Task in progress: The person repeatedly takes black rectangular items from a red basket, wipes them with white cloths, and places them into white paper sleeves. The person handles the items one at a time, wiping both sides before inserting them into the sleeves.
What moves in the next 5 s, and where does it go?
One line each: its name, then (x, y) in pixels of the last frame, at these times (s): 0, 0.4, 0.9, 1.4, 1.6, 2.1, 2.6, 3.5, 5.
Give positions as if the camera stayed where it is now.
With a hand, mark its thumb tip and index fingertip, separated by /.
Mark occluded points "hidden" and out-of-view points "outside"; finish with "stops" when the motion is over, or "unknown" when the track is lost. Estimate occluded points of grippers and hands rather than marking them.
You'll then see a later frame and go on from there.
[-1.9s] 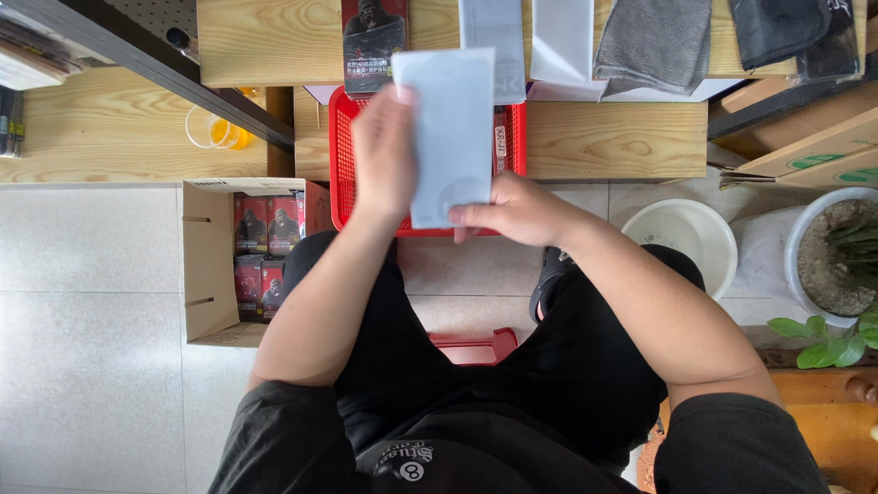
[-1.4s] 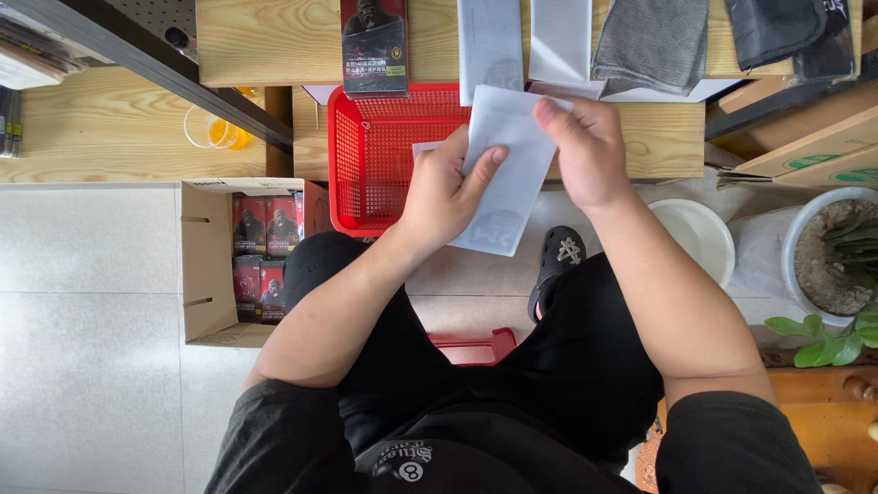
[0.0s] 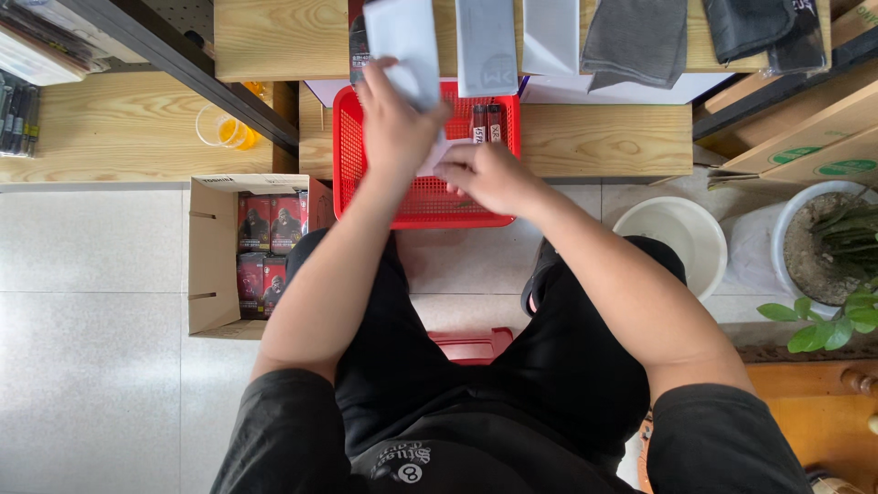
white paper sleeve: (405, 48) outside outside outside stops
white paper sleeve: (486, 43) (486, 43) (490, 36) (494, 39) (467, 35) (451, 84) (459, 85) (459, 107) (534, 178)
black screen protector: hidden hidden hidden hidden hidden hidden outside outside (564, 82)
left hand: (445, 110)/(395, 71) (407, 47)/(369, 17) (415, 46)/(371, 23) (415, 32)/(368, 5) (394, 4)/outside (398, 44)/(499, 58) (412, 46)/(508, 60) (454, 93)/(475, 71) (519, 170)/(574, 164)
right hand: (438, 170)/(429, 174) (497, 62)/(530, 73) (500, 72)/(523, 85) (512, 80)/(530, 102) (497, 98)/(513, 115) (443, 168)/(450, 180) (450, 157)/(449, 151) (517, 108)/(505, 106) (624, 37)/(555, 32)

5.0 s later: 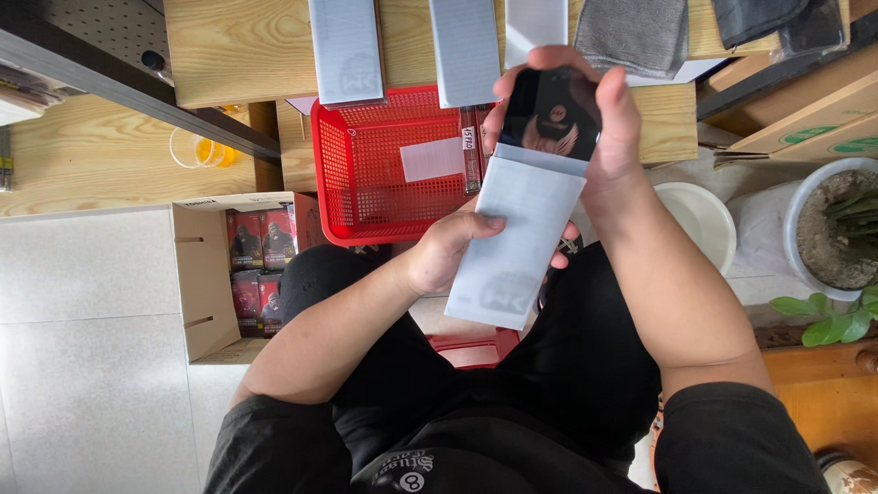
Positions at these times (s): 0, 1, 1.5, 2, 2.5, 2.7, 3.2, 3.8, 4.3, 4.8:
white paper sleeve: (519, 240) (495, 273) (444, 210) (416, 193) (378, 107) (342, 91) (333, 85) (397, 105) (326, 83) (380, 95)
black screen protector: (549, 121) (520, 153) (481, 202) (461, 182) (431, 166) (408, 154) (398, 148) (441, 177) (389, 145) (426, 163)
left hand: (504, 224)/(566, 200) (467, 166)/(560, 177) (430, 150)/(526, 168) (404, 143)/(492, 139) (369, 125)/(469, 121) (343, 116)/(428, 103) (336, 109)/(423, 98) (394, 134)/(465, 112) (322, 106)/(416, 93) (367, 120)/(455, 106)
right hand: (615, 73)/(535, 66) (596, 38)/(514, 55) (528, 106)/(456, 112) (511, 153)/(478, 68) (462, 221)/(411, 153) (443, 262)/(389, 198) (452, 281)/(395, 211) (459, 220)/(416, 142) (422, 310)/(364, 252) (440, 262)/(385, 200)

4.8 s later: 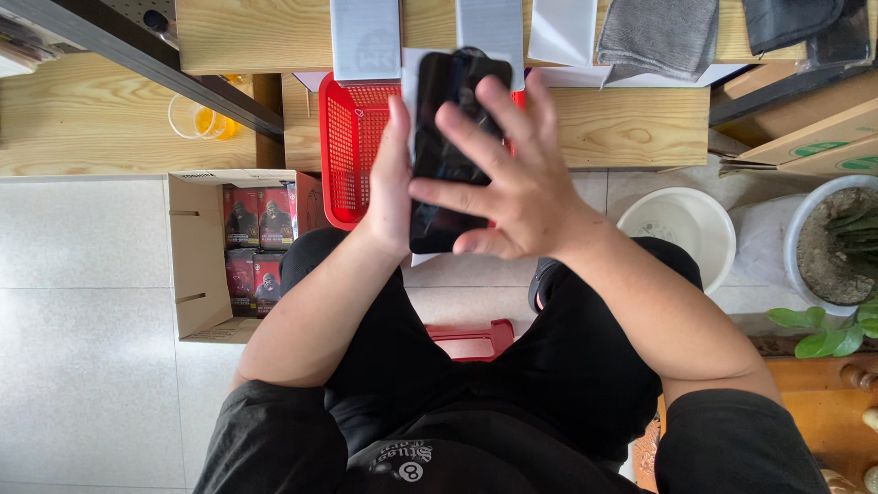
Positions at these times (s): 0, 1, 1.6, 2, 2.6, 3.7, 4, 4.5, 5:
white paper sleeve: (410, 75) (407, 77) (466, 117) (437, 105) (416, 92) (404, 191) (397, 193) (412, 197) (408, 189)
black screen protector: (453, 151) (449, 149) (488, 182) (476, 168) (471, 163) (359, 101) stops
left hand: (396, 101)/(486, 93) (402, 97)/(482, 98) (461, 128)/(522, 153) (437, 128)/(508, 121) (419, 104)/(502, 117) (288, 63)/(355, 15) (286, 68)/(361, 30) (279, 68)/(342, 23) (275, 69)/(321, 23)
right hand: (462, 255)/(408, 187) (454, 257)/(405, 187) (515, 181)/(487, 89) (530, 161)/(514, 66) (528, 159)/(522, 44) (492, 221)/(436, 152) (467, 263)/(420, 190) (485, 233)/(439, 165) (487, 234)/(450, 151)

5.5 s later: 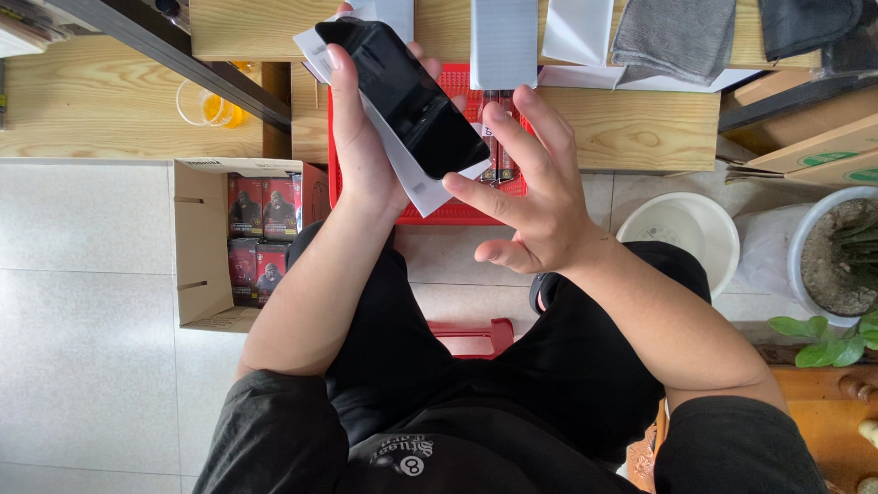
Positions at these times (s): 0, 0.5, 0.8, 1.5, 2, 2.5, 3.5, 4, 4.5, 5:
white paper sleeve: (402, 162) (409, 138) (460, 137) (486, 125) (490, 115) (438, 106) (663, 400) (657, 315) (635, 314) (624, 312)
black screen protector: (403, 99) (436, 111) (491, 179) (505, 153) (542, 149) (597, 128) (615, 108) stops
left hand: (331, 55)/(350, 10) (406, 69)/(394, 13) (479, 132)/(479, 50) (540, 177)/(489, 59) (498, 145)/(492, 61) (426, 95)/(447, 83) outside/(689, 436) (746, 441)/(799, 443) (714, 470)/(823, 468) (705, 477)/(816, 469)
right hand: (488, 259)/(445, 181) (497, 265)/(448, 194) (515, 222)/(473, 143) (543, 105)/(538, 107) (595, 92)/(534, 49) (697, 73)/(577, 27) (713, 54)/(591, 42) (723, 64)/(599, 59) (674, 122)/(594, 112) (683, 174)/(607, 158)

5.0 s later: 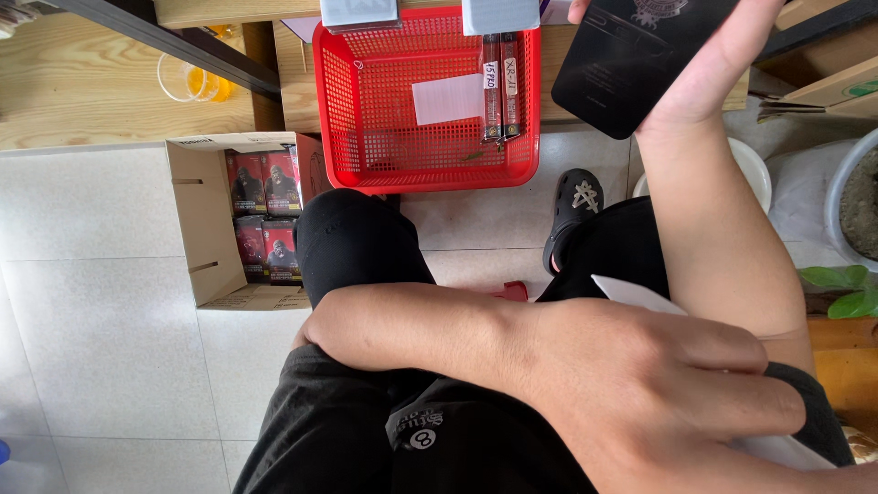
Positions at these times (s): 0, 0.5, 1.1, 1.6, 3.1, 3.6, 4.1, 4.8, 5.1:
white paper sleeve: (642, 298) (641, 296) (624, 306) (595, 184) (490, 146) (488, 155) (495, 133) (492, 117) (498, 115)
black screen protector: (634, 48) (636, 44) (643, 31) (676, 24) (597, 90) (628, 62) (638, 26) (592, 41) (592, 43)
left hand: (737, 493)/(872, 481) (738, 481)/(869, 475) (735, 483)/(856, 475) (540, 171)/(568, 131) (516, 107)/(518, 91) (502, 89)/(499, 116) (498, 91)/(500, 95) (510, 105)/(519, 83) (516, 106)/(522, 81)
right hand: (714, 121)/(624, 108) (726, 135)/(633, 117) (723, 128)/(630, 110) outside (690, 12)/outside outside outside outside outside

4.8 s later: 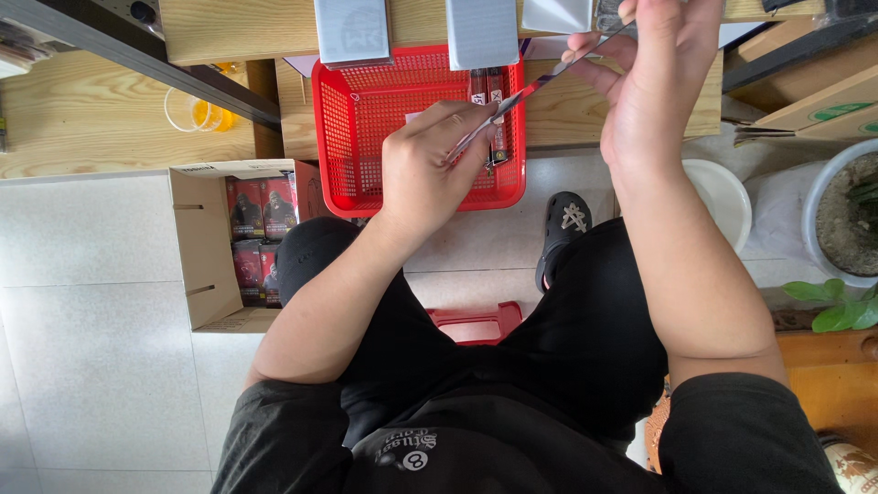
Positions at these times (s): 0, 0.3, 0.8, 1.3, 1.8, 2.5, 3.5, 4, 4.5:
white paper sleeve: (471, 139) (476, 137) (483, 139) (461, 157) (484, 141) (422, 107) (492, 129) (353, 9) (355, 4)
left hand: (486, 128)/(493, 109) (492, 129)/(496, 107) (497, 128)/(506, 120) (443, 86)/(466, 93) (489, 133)/(493, 127) (393, 53)/(402, 87) (488, 114)/(471, 130) outside outside
right hand: outside outside (595, 24)/(616, 7) (481, 122)/(465, 71) (503, 88)/(509, 55) (435, 202)/(431, 210) (530, 38)/(549, 85) (511, 49)/(511, 74) (490, 43)/(510, 64)

